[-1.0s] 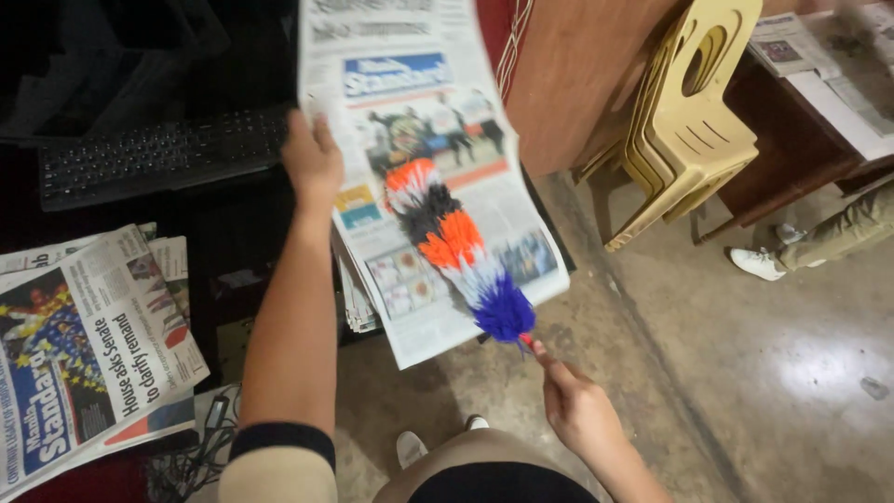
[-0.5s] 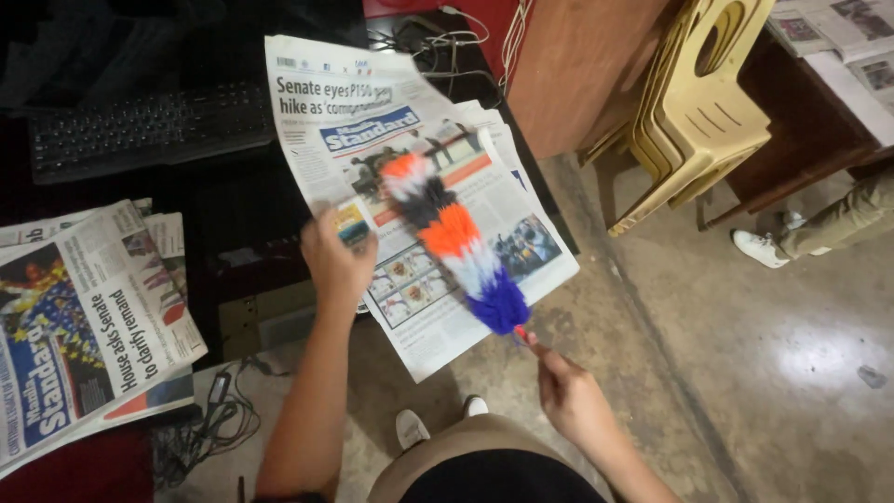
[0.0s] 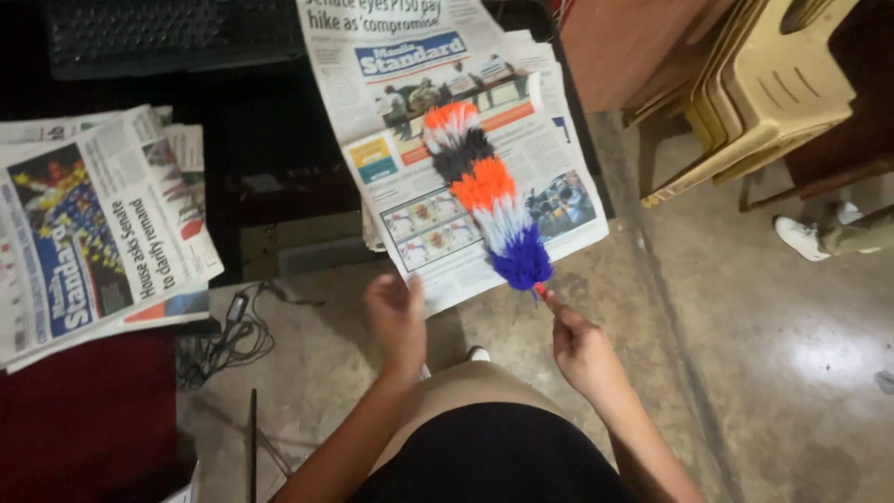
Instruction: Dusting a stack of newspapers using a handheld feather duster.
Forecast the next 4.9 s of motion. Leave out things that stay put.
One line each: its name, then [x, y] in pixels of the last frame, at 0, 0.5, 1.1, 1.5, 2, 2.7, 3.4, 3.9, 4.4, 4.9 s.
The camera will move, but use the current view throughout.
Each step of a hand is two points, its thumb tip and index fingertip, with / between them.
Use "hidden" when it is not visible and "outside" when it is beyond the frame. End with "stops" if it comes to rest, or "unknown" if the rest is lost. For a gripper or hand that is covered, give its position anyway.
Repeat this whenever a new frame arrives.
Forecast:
multicolored feather duster: [490, 200] [454, 243] [585, 167] [593, 161] [620, 158] [641, 157] [612, 173] [618, 173] [614, 178] [557, 204]
Manila Standard newspaper with 'Senate eyes P150 pay hike' headline: [450, 140] [448, 155] [439, 158] [423, 147] [428, 150] [425, 155] [443, 166] [446, 166] [446, 171] [447, 179]
left hand: [419, 285]/[397, 285] [424, 305]/[418, 311] [395, 307]/[396, 306] [352, 293]/[327, 293] [521, 290]/[519, 287] [520, 287]/[527, 279] [519, 292]/[521, 286] [525, 282]/[523, 276] [515, 276]/[513, 265] [460, 246]/[466, 243]
right hand: [558, 327]/[541, 306] [570, 349]/[560, 340] [611, 306]/[606, 290] [636, 311]/[626, 310] [653, 312]/[644, 312] [665, 316]/[672, 289] [650, 320]/[647, 333] [650, 325]/[647, 338] [646, 327]/[639, 338] [595, 341]/[589, 306]

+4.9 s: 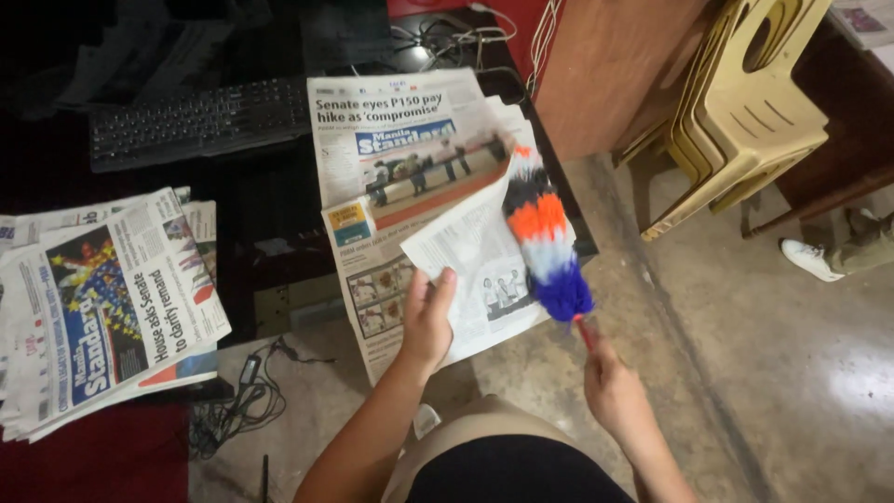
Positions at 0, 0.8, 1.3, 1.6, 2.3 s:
multicolored feather duster: [543, 235] [482, 238] [512, 181] [452, 203] [401, 202]
Manila Standard newspaper with 'Senate eyes P150 pay hike' headline: [430, 221] [331, 221] [326, 227] [340, 223] [345, 234]
left hand: [449, 281]/[456, 278] [175, 399]/[167, 376] [198, 407]/[203, 407] [215, 410]/[221, 387] [330, 398]/[320, 375]
right hand: [594, 366]/[585, 331] [573, 352]/[556, 320] [564, 289]/[564, 282] [547, 276]/[529, 249] [512, 279]/[486, 246]

